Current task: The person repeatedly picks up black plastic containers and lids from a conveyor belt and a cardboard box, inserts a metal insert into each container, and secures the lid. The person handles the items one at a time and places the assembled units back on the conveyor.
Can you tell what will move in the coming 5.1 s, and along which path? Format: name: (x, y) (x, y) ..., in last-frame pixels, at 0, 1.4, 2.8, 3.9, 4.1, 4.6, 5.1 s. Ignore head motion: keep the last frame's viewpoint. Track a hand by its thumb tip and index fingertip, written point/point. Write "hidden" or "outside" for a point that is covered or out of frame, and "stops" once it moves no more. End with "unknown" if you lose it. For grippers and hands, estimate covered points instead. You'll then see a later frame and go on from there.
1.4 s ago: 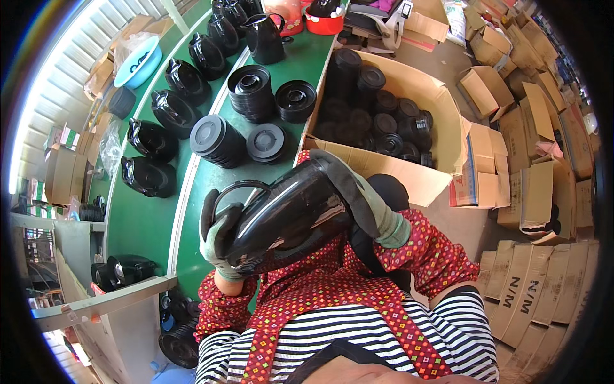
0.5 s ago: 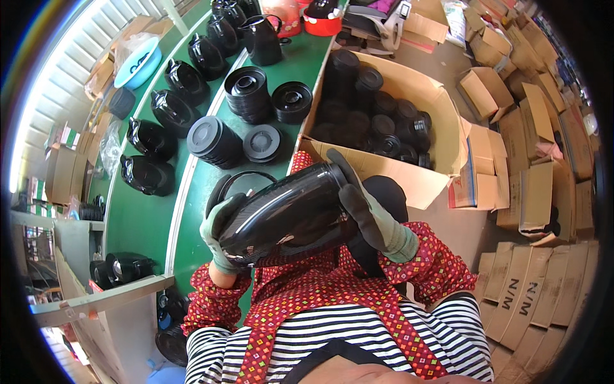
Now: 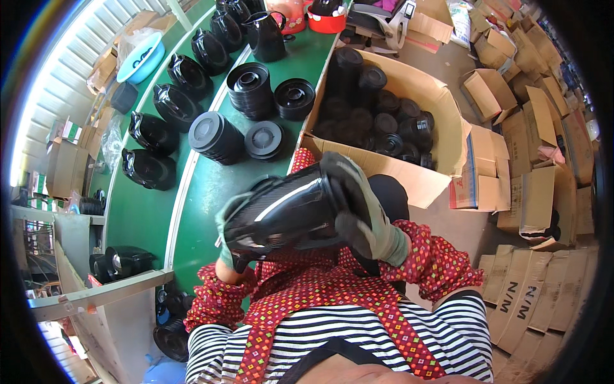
glossy black thermos jug: (283, 213) (308, 217) (302, 215) (317, 204) (317, 203) (344, 215) (339, 235)
round black plastic base cap: (341, 197) (364, 205) (367, 208) hidden hidden hidden (335, 206)
left hand: (271, 225)/(265, 197) (269, 213)/(253, 186) (266, 207)/(272, 190) (299, 239)/(321, 207) (307, 242)/(318, 208) (328, 279)/(294, 221) (235, 235)/(229, 208)
right hand: (331, 228)/(325, 165) (356, 180)/(323, 170) (366, 194)/(349, 170) (323, 251)/(310, 207) (326, 240)/(312, 208) (377, 177)/(368, 171) (336, 228)/(334, 203)

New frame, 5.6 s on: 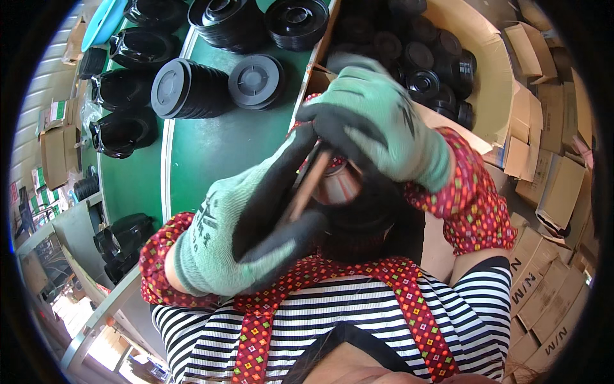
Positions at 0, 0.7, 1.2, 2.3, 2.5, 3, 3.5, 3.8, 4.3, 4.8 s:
glossy black thermos jug: (353, 230) (334, 200) (382, 229) (352, 241) (352, 241) (352, 241) (352, 241) (352, 241) (352, 241) (339, 236)
metal T-handle socket wrench: (321, 178) (361, 165) hidden (339, 192) (346, 189) (352, 198) (355, 164) (354, 174) (317, 114) (237, 178)
round black plastic base cap: (357, 200) (330, 191) (380, 211) (351, 209) (351, 209) (351, 209) (351, 209) (351, 209) (351, 209) (357, 189)
left hand: (294, 210)/(306, 134) (423, 242)/(446, 206) (356, 290)/(400, 256) (312, 190)/(321, 137) (314, 183)/(336, 144) (341, 173)/(341, 123) (328, 154)/(340, 135) (333, 163)/(351, 139) (280, 122)/(286, 111) (247, 193)/(218, 171)
right hand: (332, 136)/(307, 111) (336, 173)/(335, 156) (331, 170)/(317, 146) (348, 166)/(357, 156) (350, 163)/(363, 155) (338, 173)/(350, 152) (350, 185)/(366, 133) (360, 199)/(369, 144) (409, 170)/(408, 131) (363, 198)/(373, 164)

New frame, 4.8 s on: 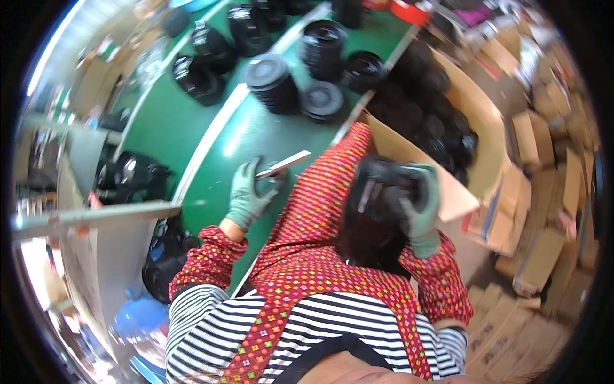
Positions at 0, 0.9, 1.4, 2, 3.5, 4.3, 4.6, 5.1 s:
glossy black thermos jug: (376, 211) (165, 97) (174, 88) stops
glossy black thermos jug: (142, 175) (142, 175) (133, 173) (193, 128) (266, 184) (331, 187) (348, 174) (360, 180)
round black plastic base cap: (322, 99) (322, 99) (322, 99) (322, 99) (321, 101) (398, 189) (415, 182) (413, 182)
left hand: (278, 188)/(263, 159) (164, 101)/(168, 104) (168, 141)/(133, 153) (221, 160)/(210, 147) (262, 186)/(278, 172) (316, 205)/(323, 171) (302, 159)/(301, 134) (321, 179)/(303, 144)
right hand: (391, 195)/(403, 172) (327, 174)/(325, 155) (324, 181)/(320, 163) (293, 140)/(302, 113) (315, 118)/(318, 82) (381, 229)/(400, 150) (423, 190)/(409, 140) (410, 168)/(405, 137)

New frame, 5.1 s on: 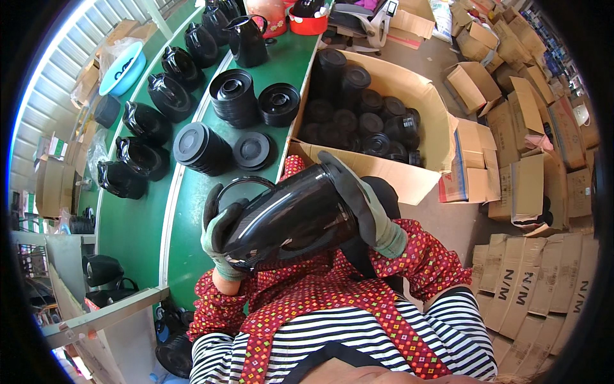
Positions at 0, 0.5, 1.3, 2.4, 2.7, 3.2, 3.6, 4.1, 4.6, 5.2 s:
glossy black thermos jug: (290, 217) (295, 234) (292, 224) (291, 212) (300, 212) (284, 238) (292, 230) (315, 214) (334, 249) (332, 227)
metal T-handle socket wrench: (229, 231) (229, 231) (229, 231) (229, 231) (229, 231) (229, 231) (229, 231) (229, 231) (234, 228) (318, 176)
round black plastic base cap: (345, 195) (363, 213) (368, 212) (361, 200) (361, 205) hidden hidden hidden (333, 213) (332, 194)
left hand: (263, 226)/(235, 202) (253, 236)/(245, 218) (265, 235)/(248, 202) (270, 230)/(254, 189) (268, 208)/(262, 175) (274, 228)/(273, 168) (275, 268)/(290, 225) (296, 253)/(273, 222) (223, 250)/(215, 214) (297, 199)/(308, 162)
right hand: (334, 184)/(324, 155) (344, 174)/(302, 191) (367, 182)/(331, 163) (351, 208)/(340, 159) (350, 177)/(326, 168) (311, 253)/(288, 203) (325, 262)/(294, 234) (364, 208)/(361, 187) (326, 220)/(326, 199) (308, 165)/(302, 147)

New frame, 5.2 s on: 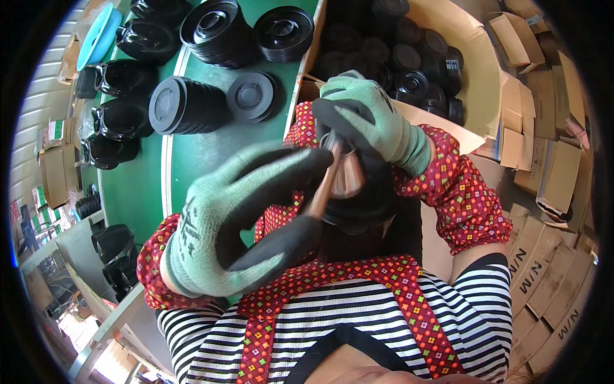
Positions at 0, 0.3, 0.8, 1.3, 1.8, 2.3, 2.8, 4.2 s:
glossy black thermos jug: (353, 226) (368, 225) (386, 224) (355, 239) (355, 239) (357, 221) (278, 188) (126, 172)
glossy black thermos jug: (113, 242) (113, 242) (113, 242) (113, 242) (113, 242) (113, 242) (113, 242) (108, 227)
metal T-handle socket wrench: (338, 173) hidden hidden hidden (353, 165) (263, 130) (230, 189) (230, 189)
round black plastic base cap: (357, 197) (359, 203) (362, 211) (364, 218) (364, 218) (356, 191) hidden hidden
left hand: (300, 229)/(321, 155) (398, 248)/(422, 219) (377, 257)/(382, 245) (348, 189)/(347, 110) (330, 155)/(343, 133) (244, 157)/(241, 155) (277, 256)/(238, 218) (114, 216)/(108, 231)
right hand: (325, 128)/(315, 104) (344, 149)/(337, 127) (337, 167)/(328, 142) (343, 159)/(336, 147) (367, 175)/(373, 126) (360, 227)/(362, 168) (314, 88)/(278, 105) (264, 193)/(252, 175)

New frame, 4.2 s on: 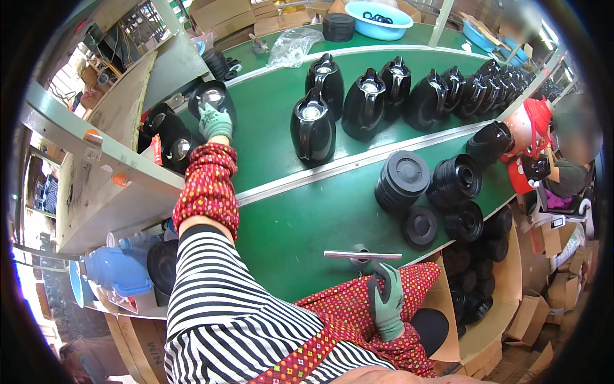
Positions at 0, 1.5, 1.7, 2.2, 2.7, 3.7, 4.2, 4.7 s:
glossy black thermos jug: (212, 104) (351, 287) (340, 271) (376, 285) (411, 332) (421, 349) (443, 381) (410, 376)
round black plastic base cap: (420, 227) (420, 227) (418, 220) (426, 290) (442, 337) hidden hidden outside
left hand: (224, 108)/(203, 102) (341, 280)/(355, 258) (331, 267)/(343, 251) (342, 266)/(356, 256) (377, 323)/(394, 279) (413, 282)/(422, 254) (456, 284)/(462, 264) (399, 315)/(413, 313)
right hand: (370, 281)/(377, 265) (423, 267)/(411, 244) (395, 233)/(416, 202) (410, 312)/(442, 261) (430, 356)/(451, 306) (431, 346)/(455, 299) (424, 377)/(473, 349) outside/(456, 378)

